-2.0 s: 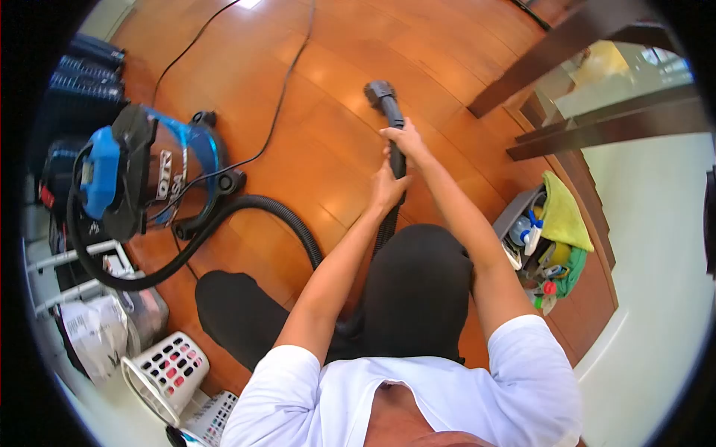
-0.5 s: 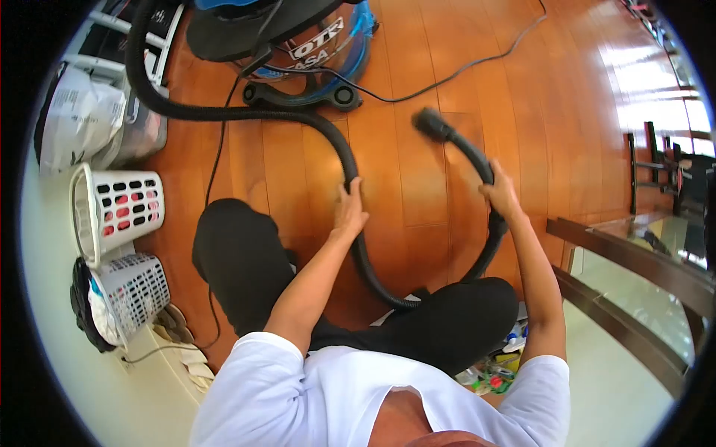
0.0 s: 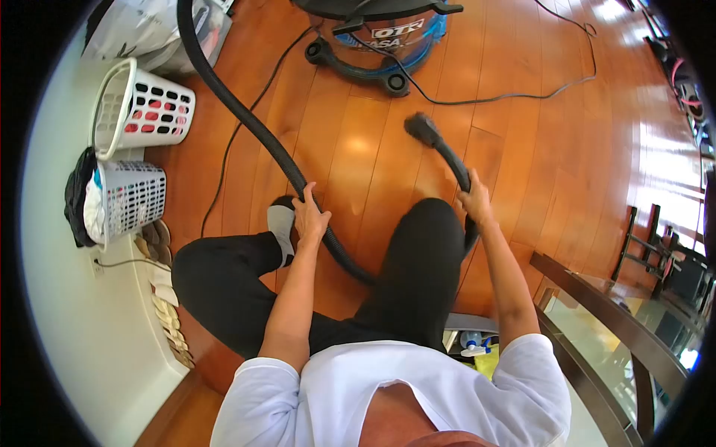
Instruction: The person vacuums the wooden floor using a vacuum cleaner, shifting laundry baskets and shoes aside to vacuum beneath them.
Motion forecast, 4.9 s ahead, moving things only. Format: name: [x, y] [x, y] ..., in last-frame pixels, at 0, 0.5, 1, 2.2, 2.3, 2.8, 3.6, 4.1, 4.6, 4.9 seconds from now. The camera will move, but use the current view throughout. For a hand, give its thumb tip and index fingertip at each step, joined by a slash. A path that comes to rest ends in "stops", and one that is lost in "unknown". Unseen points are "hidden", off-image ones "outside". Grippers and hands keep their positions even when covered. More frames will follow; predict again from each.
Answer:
black vacuum hose with brush nozzle: [459, 171] [427, 154] [392, 160] [308, 143] [302, 116] [273, 162] [453, 187] [259, 105] [194, 115] [170, 90]
left hand: [326, 216]/[311, 184] [311, 231]/[292, 198] [303, 237]/[280, 205] [292, 245]/[254, 227] [290, 245]/[251, 229] [293, 253]/[252, 239] [330, 229]/[311, 200] [237, 243]/[234, 223] [168, 219]/[163, 203] [146, 163]/[162, 149]
right hand: [461, 193]/[466, 175] [437, 174]/[439, 155] [405, 172]/[403, 155] [327, 149]/[321, 132] [321, 124]/[321, 109] [287, 163]/[284, 149] [465, 215]/[473, 198] [296, 191]/[263, 120] [205, 126]/[189, 104] [173, 101]/[169, 79]

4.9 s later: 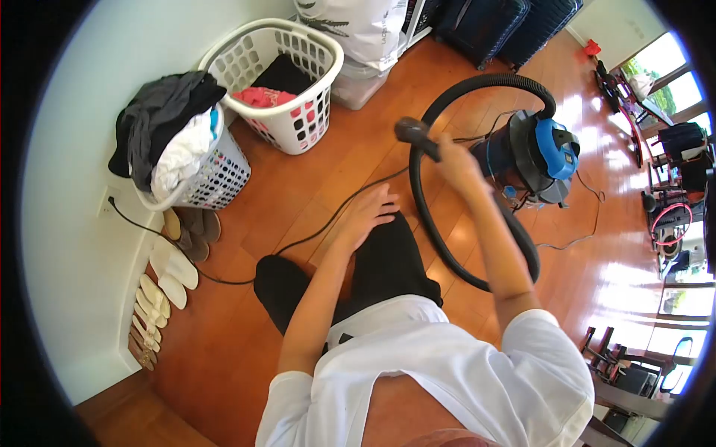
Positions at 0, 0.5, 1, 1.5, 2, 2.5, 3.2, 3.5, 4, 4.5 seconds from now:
black vacuum hose with brush nozzle: [439, 153] [385, 168] [350, 110] [274, 137] [286, 100] [368, 78] [399, 52] [362, 82] [431, 163] [432, 155]
left hand: [382, 191]/[388, 187] [383, 143]/[385, 144] [364, 78]/[377, 71] [336, 75]/[357, 64] [356, 31]/outside [428, 41]/[417, 20] [401, 23]/[383, 10] [374, 64]/[357, 55] [446, 151]/[436, 153] [427, 155]/[413, 151]
right hand: [438, 165]/[443, 144] [480, 167]/[480, 151] [447, 278]/[458, 283] [443, 180]/[445, 169] [547, 64]/[551, 61] [611, 140]/[609, 132] [607, 180]/[606, 179] [574, 194]/[578, 187] [418, 181]/[441, 155] [426, 163]/[441, 145]

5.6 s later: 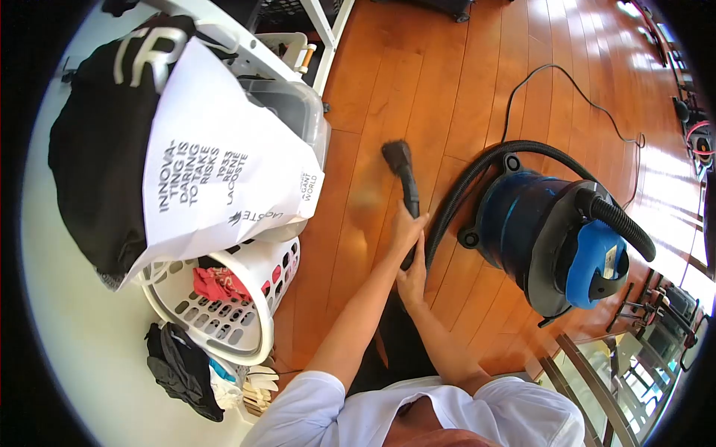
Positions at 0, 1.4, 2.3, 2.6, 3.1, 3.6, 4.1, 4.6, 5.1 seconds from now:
black vacuum hose with brush nozzle: [411, 201] [450, 86] [430, 55] [418, 42] [401, 60] [373, 97] [365, 204] [403, 301] [423, 283]
left hand: [428, 213]/[409, 203] [400, 175]/[350, 161] [398, 174]/[348, 159] [398, 173]/[351, 160] [395, 176]/[349, 160] [381, 163]/[356, 161] [389, 260]/[390, 257] [414, 333]/[410, 313] [439, 288]/[428, 280]
right hand: [389, 259]/[424, 232] [449, 101]/[463, 73] [425, 63]/[438, 40] [419, 29]/[439, 10] [395, 41]/[399, 18] [374, 97]/[375, 66] [366, 204]/[364, 173] [409, 300]/[415, 282] [427, 319]/[440, 294]

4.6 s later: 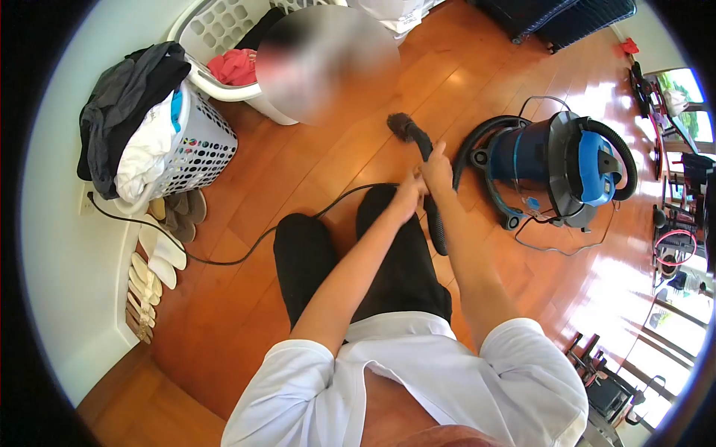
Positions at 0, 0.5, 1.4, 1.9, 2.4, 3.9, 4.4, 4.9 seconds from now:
black vacuum hose with brush nozzle: [425, 151] [439, 158] [478, 115] [438, 129] [388, 157] [300, 244] [308, 244] [309, 244]
white laundry basket with red and black clothes: [246, 58] [246, 58] [246, 58] [246, 58] [246, 58] [265, 52] [324, 82] [322, 87]
left hand: [430, 182]/[427, 167] [453, 169]/[443, 163] [483, 130]/[476, 115] [451, 140]/[438, 131] [410, 151]/[400, 151] [278, 231]/[274, 235] [283, 230]/[279, 233] [287, 230]/[282, 232]
right hand: [424, 164]/[438, 146] [435, 193]/[451, 178] [459, 138]/[473, 138] [434, 166]/[449, 155] [405, 191]/[410, 167] [259, 110]/[272, 88] [435, 127]/[425, 107] [296, 154]/[292, 141]

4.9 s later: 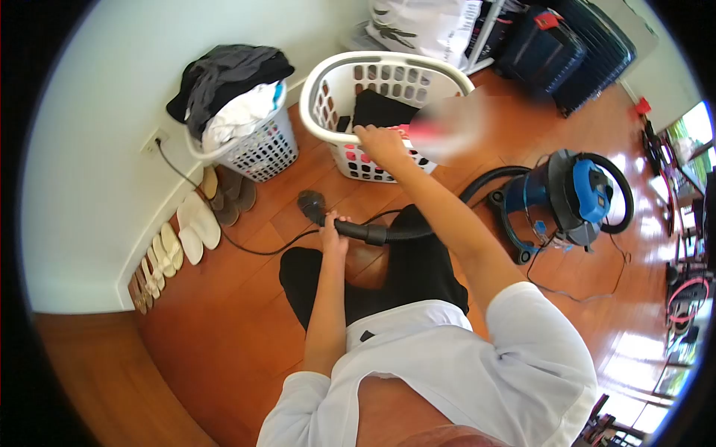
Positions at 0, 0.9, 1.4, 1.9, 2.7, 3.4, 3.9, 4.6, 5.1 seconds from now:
black vacuum hose with brush nozzle: [350, 229] [351, 224] [355, 189] [349, 156] [327, 129] [327, 112] [349, 98] [338, 110] [400, 124]
white laundry basket with red and black clothes: [383, 114] [469, 124] [480, 124] stops
left hand: [335, 212]/[330, 215] [337, 203]/[332, 205] [348, 167]/[343, 173] [357, 153]/[348, 155] [335, 124]/[328, 126] [331, 105]/[326, 107] [357, 93]/[347, 94] [345, 110]/[335, 109] [408, 134]/[392, 127]
right hand: [363, 146]/[362, 134] [510, 151]/[502, 142] [428, 177]/[418, 160] [361, 176]/[366, 162] [338, 152]/[344, 142] [332, 126]/[336, 116] [345, 112]/[355, 107] [344, 127]/[349, 119] [396, 139]/[406, 136]

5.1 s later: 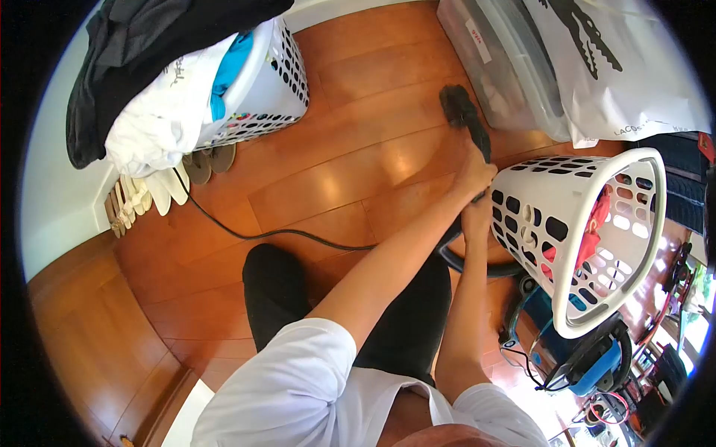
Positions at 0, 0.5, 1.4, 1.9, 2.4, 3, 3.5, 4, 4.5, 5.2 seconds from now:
black vacuum hose with brush nozzle: [481, 148] [384, 71] [388, 206] [350, 289] [345, 286] [339, 285] [338, 279] [314, 272] [284, 284] [278, 299]
white laundry basket with red and black clothes: [578, 235] [578, 235] [578, 235] [590, 231] [544, 235] [500, 214] [464, 172] [415, 26] [418, 11] [418, 11]
pale blue laundry basket heaped with grey and white clothes: [190, 84] [190, 84] [190, 84] [190, 84] [190, 84] [190, 84] [190, 84] [190, 84] [180, 73] [193, 128]
left hand: [484, 165]/[467, 136] [394, 73]/[379, 69] [407, 206]/[403, 209] [343, 280]/[337, 272] [336, 275]/[333, 266] [332, 276]/[326, 267] [331, 272]/[323, 258] [321, 271]/[322, 265] [296, 293]/[290, 275] [286, 304]/[276, 287]
right hand: [463, 185]/[480, 176] [383, 116]/[401, 88] [401, 261]/[414, 231] [546, 272]/[572, 262] [457, 218]/[504, 212] [452, 361]/[472, 311] [385, 284]/[386, 261] [329, 55]/[331, 17] [226, 64]/[249, 24] [260, 171]/[284, 123]

